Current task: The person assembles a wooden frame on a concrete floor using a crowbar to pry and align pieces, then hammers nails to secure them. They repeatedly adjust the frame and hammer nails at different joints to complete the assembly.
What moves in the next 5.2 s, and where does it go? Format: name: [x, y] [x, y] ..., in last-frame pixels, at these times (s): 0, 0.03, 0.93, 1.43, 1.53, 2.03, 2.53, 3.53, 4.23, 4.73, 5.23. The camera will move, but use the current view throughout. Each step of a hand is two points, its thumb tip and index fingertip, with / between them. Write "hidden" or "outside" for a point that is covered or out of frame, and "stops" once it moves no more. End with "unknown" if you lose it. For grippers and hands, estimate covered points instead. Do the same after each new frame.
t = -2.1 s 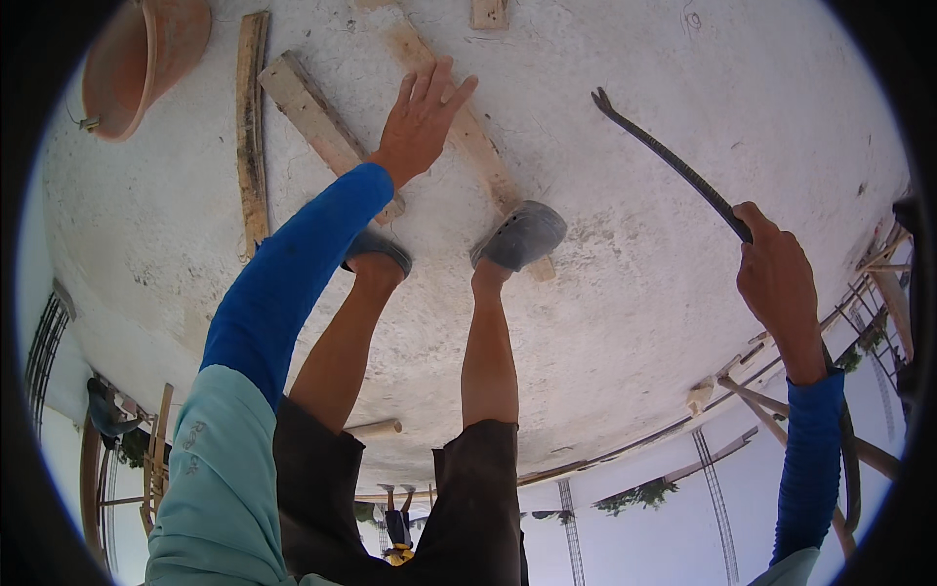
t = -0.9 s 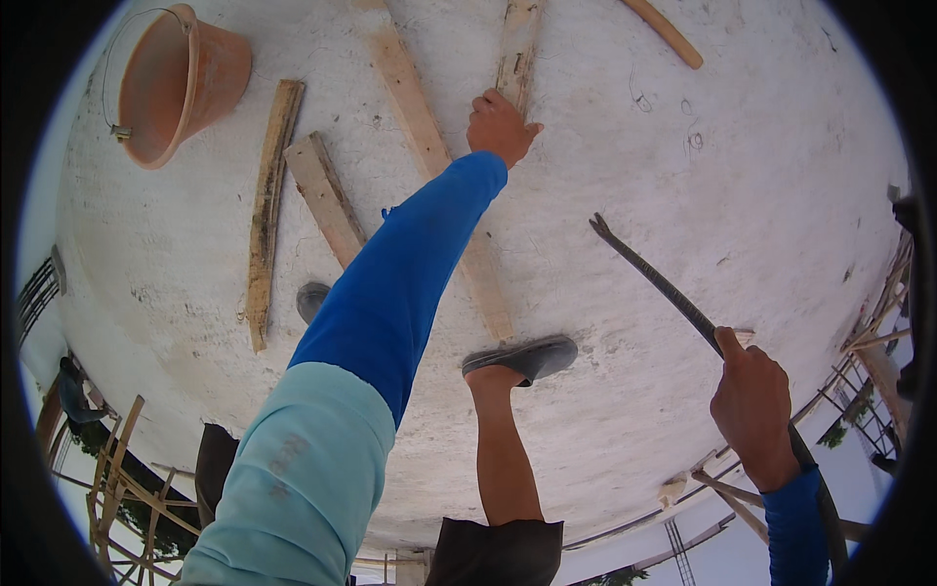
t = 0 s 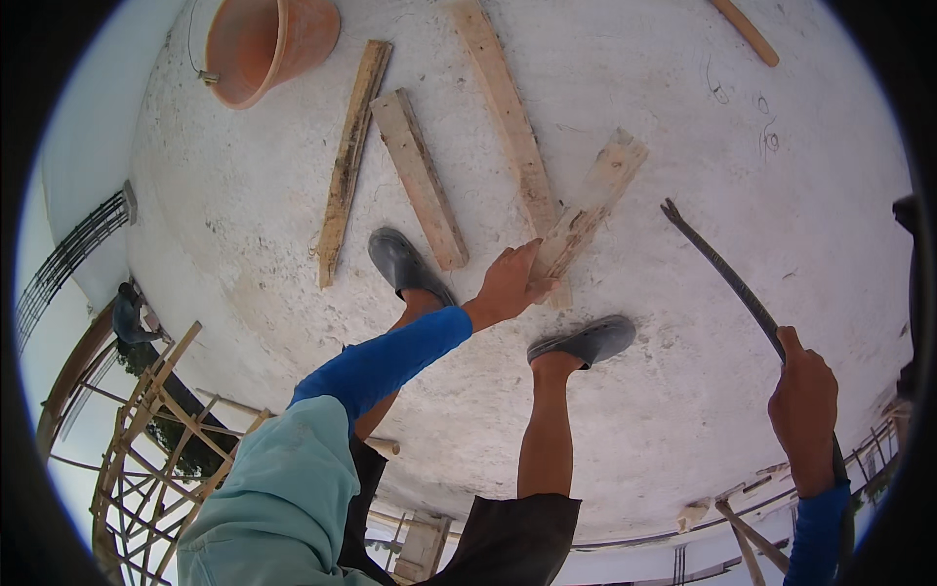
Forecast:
steel rebar crowbar: [780, 347] [781, 347] [781, 344] [736, 384] [715, 396] [650, 394] [647, 206] [553, 110] [503, 285] [468, 341] [515, 311]
short rough wooden block: [586, 212] [580, 209] [477, 176] stops
medium flat wooden plank: [419, 179] [419, 179] [419, 179] [407, 192] [394, 204] [409, 187] [408, 186] [403, 181] [401, 170] [405, 183] [400, 181]
left hand: [556, 283]/[537, 244] [557, 281]/[536, 241] [454, 207]/[412, 197] [432, 228]/[407, 202] [406, 249]/[384, 211] [402, 210]/[409, 166] [406, 205]/[415, 164] [409, 195]/[414, 151] [408, 189]/[417, 141] [398, 205]/[404, 163] [390, 203]/[394, 162]
right hand: [791, 372]/[788, 336] [792, 371]/[790, 335] [793, 368]/[788, 335] [735, 392]/[736, 381] [713, 414]/[718, 400] [647, 429]/[669, 402] [701, 237]/[702, 213] [547, 76]/[601, 92] [480, 331]/[537, 309] [458, 398]/[482, 370] [507, 343]/[520, 325]

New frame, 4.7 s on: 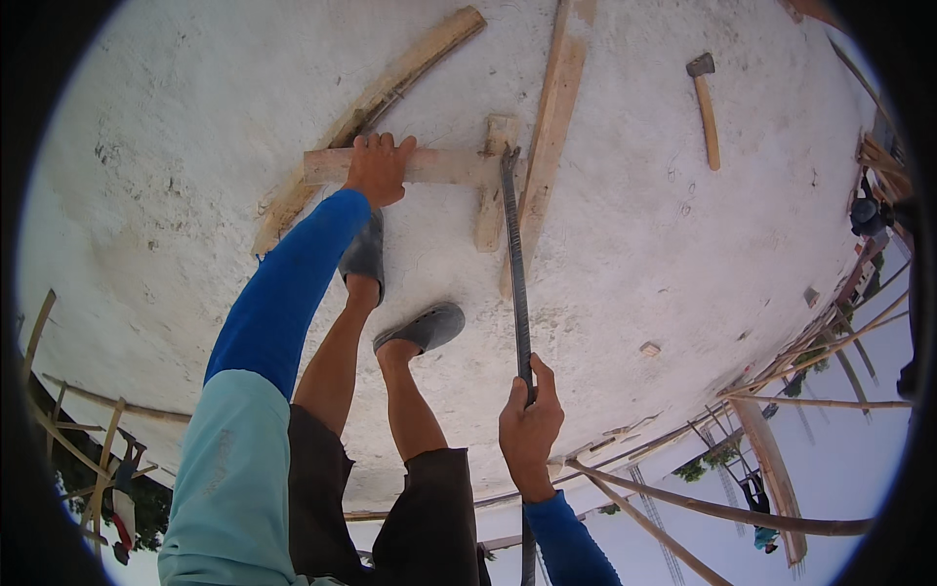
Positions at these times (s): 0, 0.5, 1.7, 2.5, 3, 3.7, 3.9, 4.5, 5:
steel rebar crowbar: [523, 337] [474, 303] [457, 386] [531, 368] [609, 347] [724, 177] [708, 121] [663, 104] [656, 102]
medium flat wooden plank: [414, 166] [403, 158] [453, 181] stops
rusty nail: hidden [502, 138] [473, 184] [377, 73] [434, 329] [414, 301] [499, 304] [556, 167] [554, 138]
left hand: [389, 184]/[409, 141] [378, 178]/[400, 137] [470, 182]/[476, 170] [364, 86]/[379, 80] [424, 331]/[427, 326] [417, 318]/[416, 314] [504, 311]/[502, 311] [555, 182]/[552, 183] [551, 152]/[549, 156]
right hand: [522, 384]/[537, 359] [463, 330]/[473, 314] [450, 424]/[456, 406] [506, 394]/[509, 395] [584, 363]/[581, 366] [695, 202]/[694, 204] [680, 143]/[685, 143] [658, 115]/[669, 114] [714, 100]/[726, 100]

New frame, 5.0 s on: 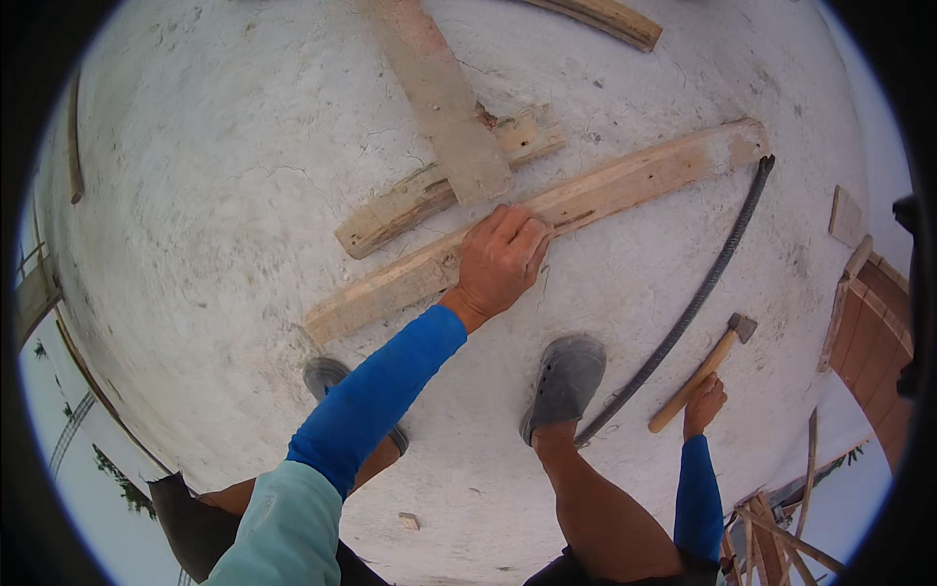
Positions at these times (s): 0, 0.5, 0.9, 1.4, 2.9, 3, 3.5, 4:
wooden-handled hatchet: [704, 372] [708, 375] [680, 372] [667, 335] [669, 333] [662, 336] [638, 326] [658, 341]
rusty nail: [571, 221] [575, 208] [598, 188] [593, 175] [604, 188] [605, 190] [595, 192] [605, 189]
left hand: [547, 234]/[542, 232] [547, 209]/[543, 203] [576, 202]/[572, 199] [572, 213]/[570, 184] [580, 200]/[577, 196] [579, 205]/[577, 197] [575, 212]/[577, 189] [577, 213]/[579, 190]
right hand: [709, 372]/[714, 381] [713, 354]/[711, 364] [664, 347]/[675, 344] [641, 290]/[679, 269] [654, 282]/[690, 238] [650, 279]/[686, 236] [630, 278]/[655, 229] [650, 279]/[692, 234]

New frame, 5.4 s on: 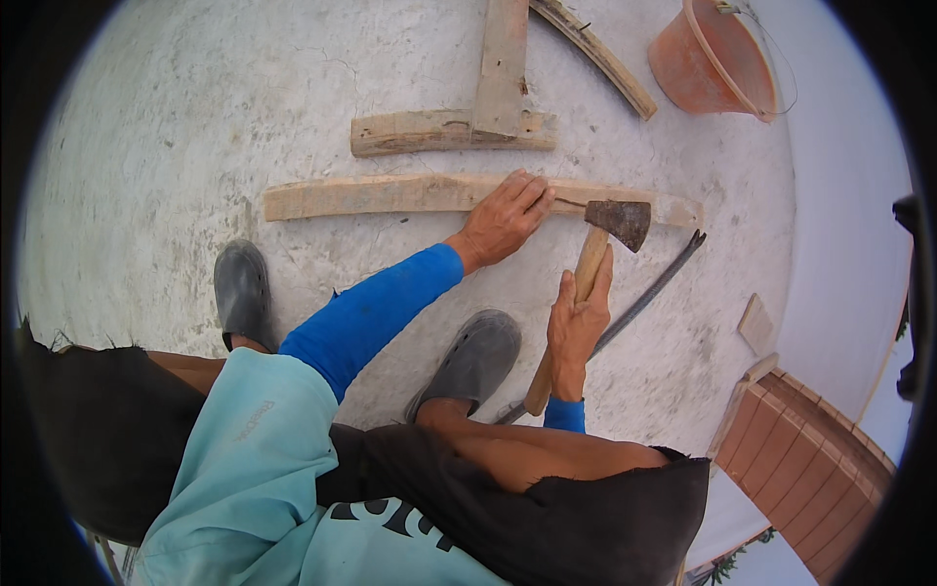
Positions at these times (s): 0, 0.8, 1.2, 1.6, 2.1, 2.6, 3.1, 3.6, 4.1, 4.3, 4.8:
steel rebar crowbar: [612, 333] [612, 333] [612, 333] [612, 333] [612, 333] [612, 333] [612, 333] [588, 359] [613, 392] [619, 413] [646, 328]
wooden-handled hatchet: [580, 296] [566, 279] [568, 341] [545, 370] [559, 333] [546, 343] [558, 348] stops
short rough wooden block: [452, 130] [452, 130] [452, 130] [452, 130] [452, 130] [452, 130] [452, 130] [462, 96] [479, 91] [478, 86] [489, 98]
medium flat wooden plank: [502, 53] [502, 53] [502, 53] [502, 53] [510, 45] [473, 3] outside stops
rusty nail: [570, 202] [558, 199] [608, 181] hidden hidden hidden hidden hidden hidden hidden hidden
left hand: [538, 215]/[551, 189] [535, 213]/[548, 192] [591, 172]/[594, 166] outside [505, 60]/[474, 72] outside/[469, 12] [457, 60]/[449, 28] [437, 95]/[484, 87] [462, 72]/[506, 94] [457, 88]/[493, 67] [519, 59]/[533, 39]
right hand: [571, 272]/[614, 242] [553, 268]/[589, 233] [556, 333]/[601, 309] [529, 360]/[555, 345] [544, 325]/[556, 327] [533, 294]/[552, 284] [600, 342]/[616, 346] [569, 369]/[573, 380] [592, 401]/[586, 414] [597, 425]/[601, 434] [665, 470]/[698, 404]

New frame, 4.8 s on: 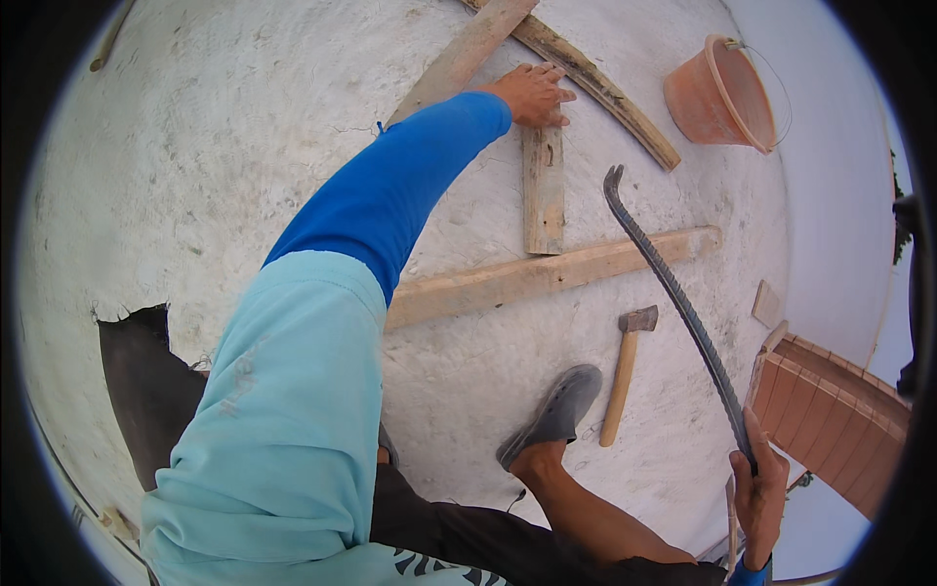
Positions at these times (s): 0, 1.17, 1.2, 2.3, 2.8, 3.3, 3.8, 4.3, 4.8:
steel rebar crowbar: [717, 374] [640, 327] [632, 332] [576, 345] [579, 350] [609, 393] [618, 415] [712, 360] [764, 202]
short rough wooden block: [543, 168] [551, 176] [552, 175] [537, 168] [559, 179] [535, 199] [528, 239] stops
left hand: [561, 122]/[568, 97] [575, 127]/[571, 116] [575, 128]/[572, 118] [549, 107]/[549, 88] [589, 124]/[597, 102] [550, 144]/[552, 120] [546, 166]/[546, 150] [550, 165]/[553, 152] [548, 168]/[552, 155]
right hand: [735, 456]/[749, 411] [690, 427]/[702, 374] [671, 438]/[687, 388] [583, 466]/[601, 426] [579, 435]/[591, 406] [621, 476]/[636, 446] [646, 487]/[654, 459] [768, 418]/[772, 378] [830, 204]/[823, 195]

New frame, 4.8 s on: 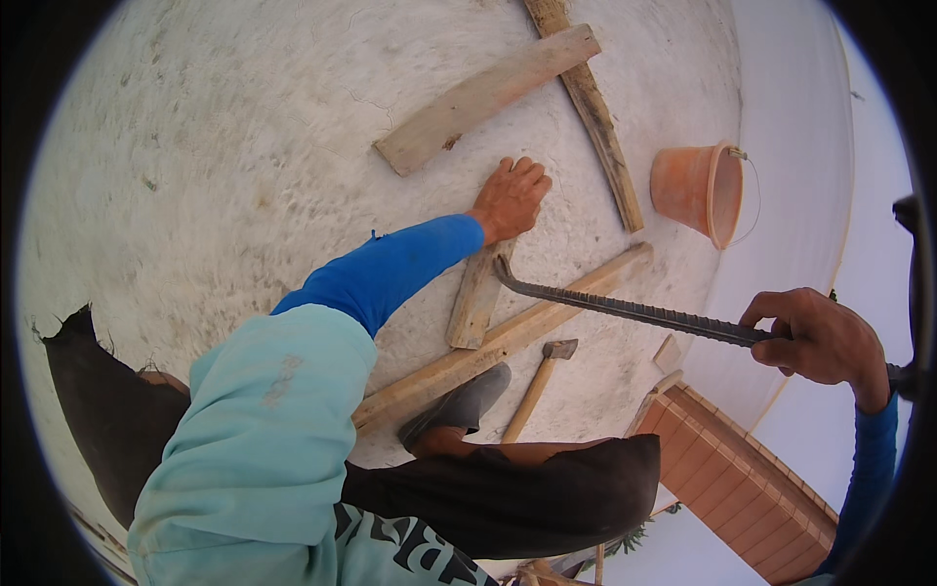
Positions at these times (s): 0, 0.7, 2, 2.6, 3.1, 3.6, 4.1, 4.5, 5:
steel rebar crowbar: [717, 331] [607, 444] [583, 460] [614, 433] [632, 434] [660, 415] [679, 385] [682, 399] [638, 455]
wooden-handled hatchet: [534, 390] [534, 390] [534, 390] [526, 384] [524, 377] [542, 370] [426, 281] [433, 281] [438, 282]
left hand: [532, 200]/[540, 190] [532, 193]/[536, 183] [488, 379]/[490, 365] [523, 420]/[525, 406] [512, 409]/[523, 395] [511, 394]/[537, 383] [406, 306]/[432, 271] [425, 307]/[446, 250] [514, 219]/[527, 175]
right hand: [763, 352]/[760, 340] [622, 484]/[629, 463] [585, 494]/[599, 475] [636, 487]/[647, 457] [651, 481]/[662, 451] [685, 464]/[690, 439] [704, 428]/[712, 405] [705, 447]/[710, 419] [643, 490]/[658, 458]

